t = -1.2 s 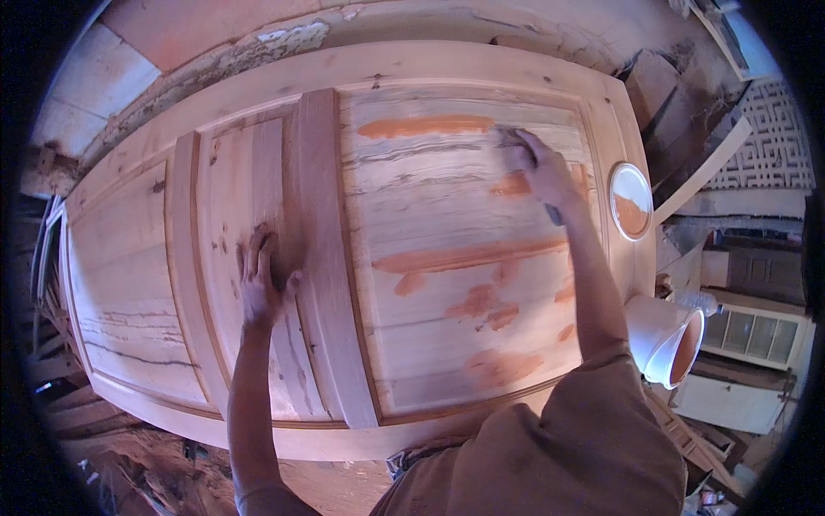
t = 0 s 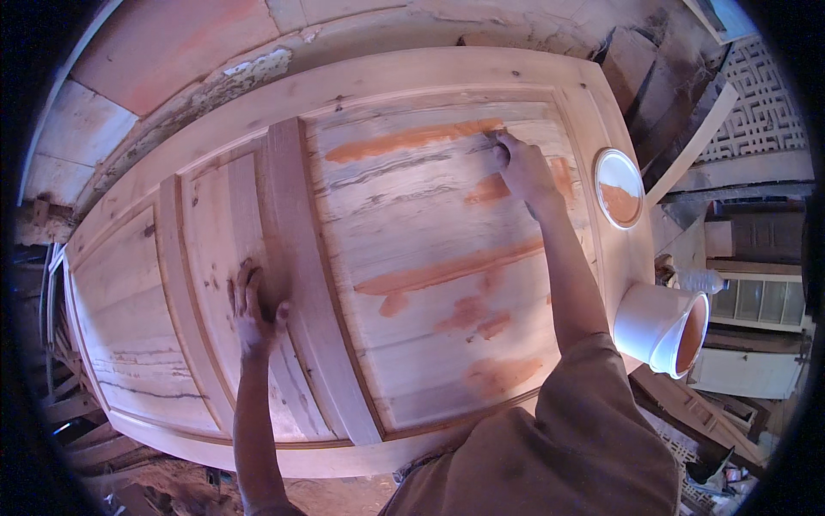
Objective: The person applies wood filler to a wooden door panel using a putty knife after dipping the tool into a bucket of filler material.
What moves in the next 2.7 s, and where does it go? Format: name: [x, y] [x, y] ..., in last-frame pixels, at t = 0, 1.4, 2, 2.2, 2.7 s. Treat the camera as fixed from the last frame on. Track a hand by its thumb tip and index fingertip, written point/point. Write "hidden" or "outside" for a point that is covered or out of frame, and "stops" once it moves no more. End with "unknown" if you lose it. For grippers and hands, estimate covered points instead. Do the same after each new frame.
small metal putty knife: [496, 139] [460, 130] [558, 126] [555, 116] [524, 134]
right hand: [497, 144]/[499, 132] [469, 137]/[458, 124] [558, 133]/[550, 124] [551, 124]/[547, 113] [529, 139]/[531, 129]

